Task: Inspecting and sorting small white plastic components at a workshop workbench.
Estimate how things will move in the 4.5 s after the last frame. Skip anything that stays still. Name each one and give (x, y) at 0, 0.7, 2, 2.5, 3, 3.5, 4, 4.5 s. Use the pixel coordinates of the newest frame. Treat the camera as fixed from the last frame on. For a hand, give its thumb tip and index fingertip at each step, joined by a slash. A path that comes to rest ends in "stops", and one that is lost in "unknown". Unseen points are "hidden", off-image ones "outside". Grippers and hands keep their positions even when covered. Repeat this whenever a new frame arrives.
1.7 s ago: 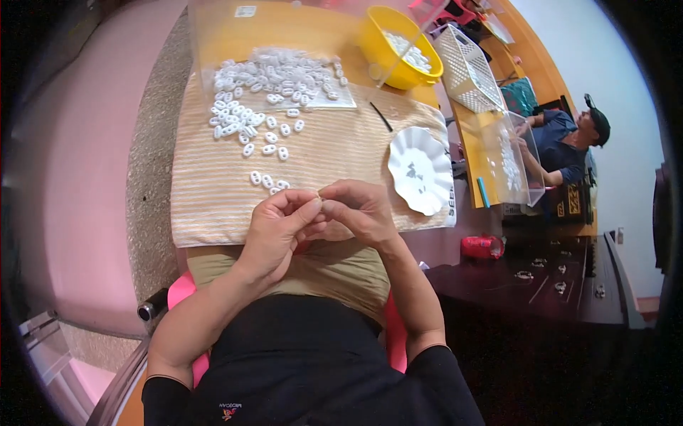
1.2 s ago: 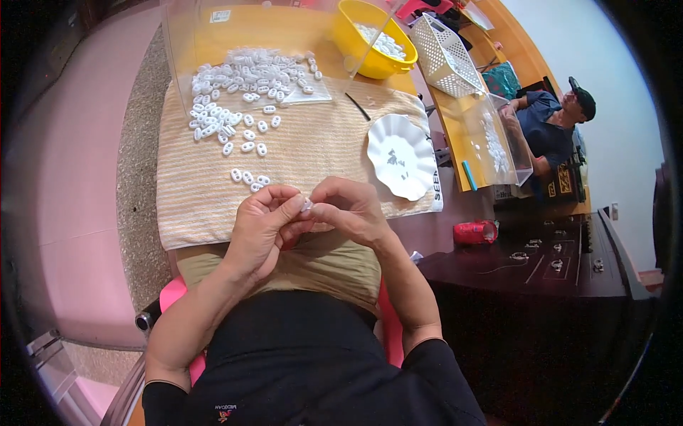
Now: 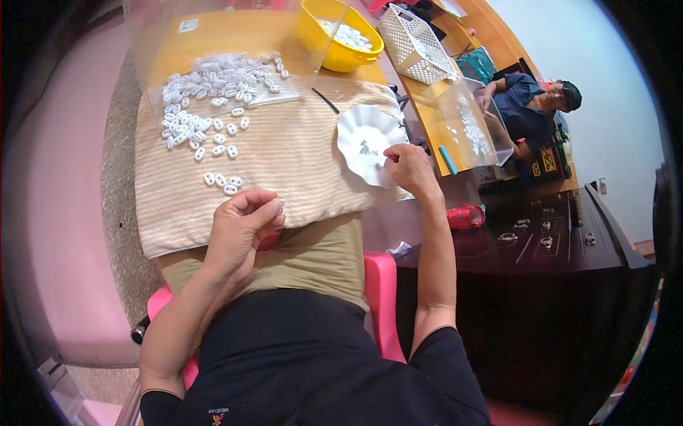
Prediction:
right hand: (391, 161)/(388, 158) (303, 196)/(300, 194) (292, 197)/(288, 197) (293, 198)/(289, 197) (292, 199)/(288, 198) (293, 201)/(288, 203) (290, 203)/(288, 208) (289, 200)/(285, 203)

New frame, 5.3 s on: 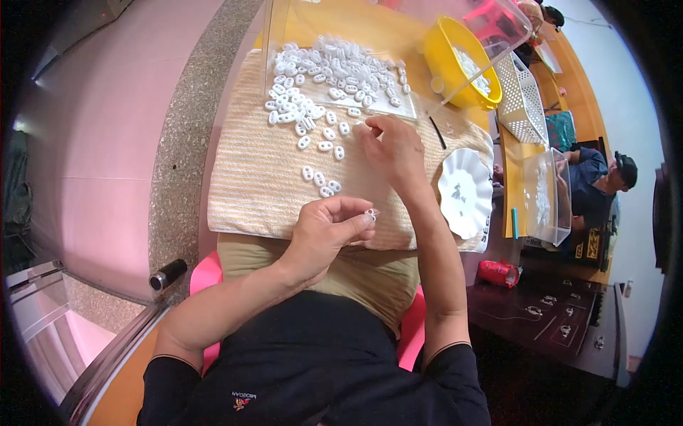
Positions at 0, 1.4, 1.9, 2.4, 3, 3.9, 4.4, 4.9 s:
white oval two-hole plastic housing: (359, 128) hidden (388, 170) (381, 200) (378, 205) (375, 208) stops
right hand: (364, 130)/(370, 128) (397, 170)/(390, 163) (397, 175)/(389, 165) (380, 211)/(378, 189) (378, 217)/(373, 195) (376, 218)/(369, 200) stops

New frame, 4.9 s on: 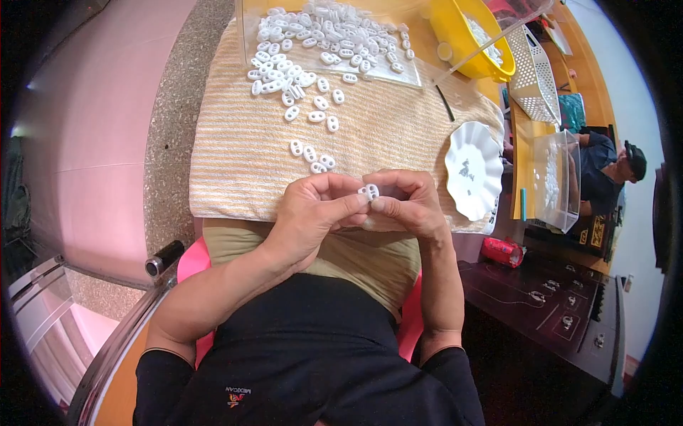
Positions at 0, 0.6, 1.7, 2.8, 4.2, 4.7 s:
white oval two-hole plastic housing: (371, 193) (373, 198) (372, 202) (372, 209) hidden hidden
left hand: (363, 195)/(362, 188) (361, 201)/(363, 194) (362, 206)/(364, 201) (369, 209)/(360, 207) (367, 201)/(367, 198) (371, 205)/(372, 201)
right hand: (375, 202)/(366, 180) (377, 210)/(366, 188) (377, 216)/(368, 193) (373, 225)/(365, 198) (400, 84)/(401, 74) (374, 75)/(375, 66)

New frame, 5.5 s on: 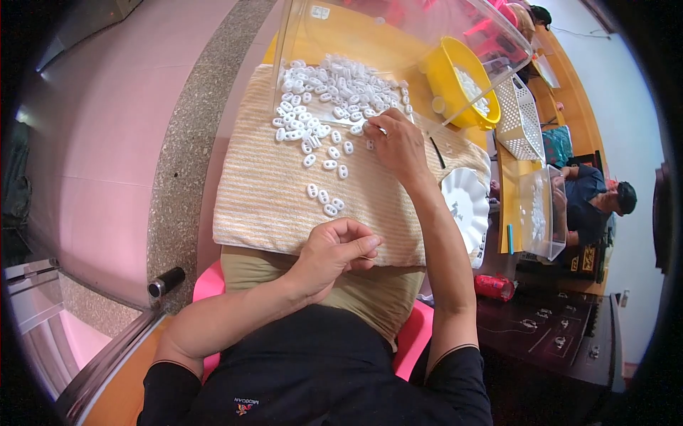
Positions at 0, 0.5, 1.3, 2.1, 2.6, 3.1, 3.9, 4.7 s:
left hand: (373, 240)/(374, 239) (373, 239)/(372, 237) (372, 232)/(371, 223) (381, 253)/(383, 245) (379, 253)/(379, 244) (379, 252)/(379, 245) (371, 241)/(372, 232) (367, 239)/(370, 231)
right hand: (373, 130)/(373, 124) (383, 130)/(381, 124) (379, 237)/(372, 227) (461, 220)/(467, 211) (462, 212)/(464, 202) (460, 212)/(459, 206) (412, 235)/(409, 229) (380, 239)/(377, 238)

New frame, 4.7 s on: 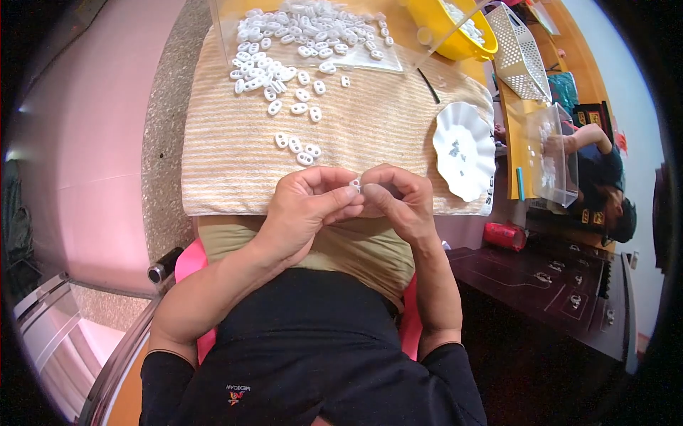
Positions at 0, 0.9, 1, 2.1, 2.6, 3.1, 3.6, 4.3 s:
small white plastic insert: (355, 185) (354, 187) (354, 187) (347, 172) (347, 172) (344, 171) hidden hidden
white oval two-hole plastic housing: (327, 68) (327, 68) (327, 68) (327, 68) (326, 69) (352, 111) (356, 117) hidden
left hand: (350, 189)/(354, 179) (352, 193)/(355, 181) (352, 192)/(355, 182) (342, 177)/(345, 167) stops
right hand: (367, 188)/(364, 187) (365, 188)/(359, 193) (365, 188)/(359, 193) (365, 108)/(364, 104) (339, 75)/(335, 66) (367, 117)/(364, 110) (377, 124)/(370, 112) (379, 135)/(372, 129)

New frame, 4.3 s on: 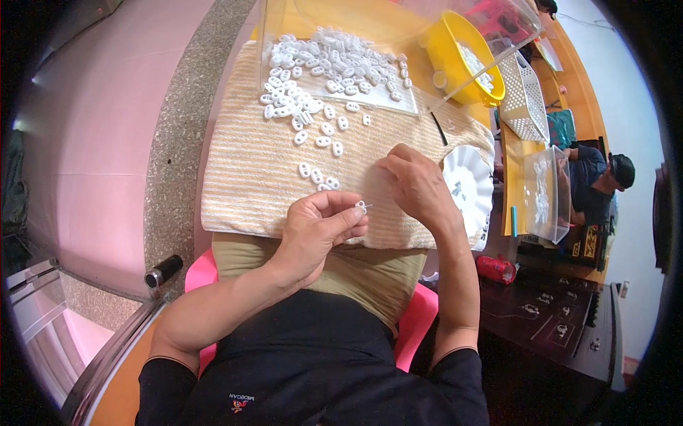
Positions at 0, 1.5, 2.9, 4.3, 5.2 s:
white oval two-hole plastic housing: hidden (370, 198) (369, 201) (378, 186) hidden
right hand: (392, 173)/(387, 166) (371, 210)/(366, 187) (371, 211)/(365, 192) (383, 196)/(383, 184) (388, 198)/(382, 185)

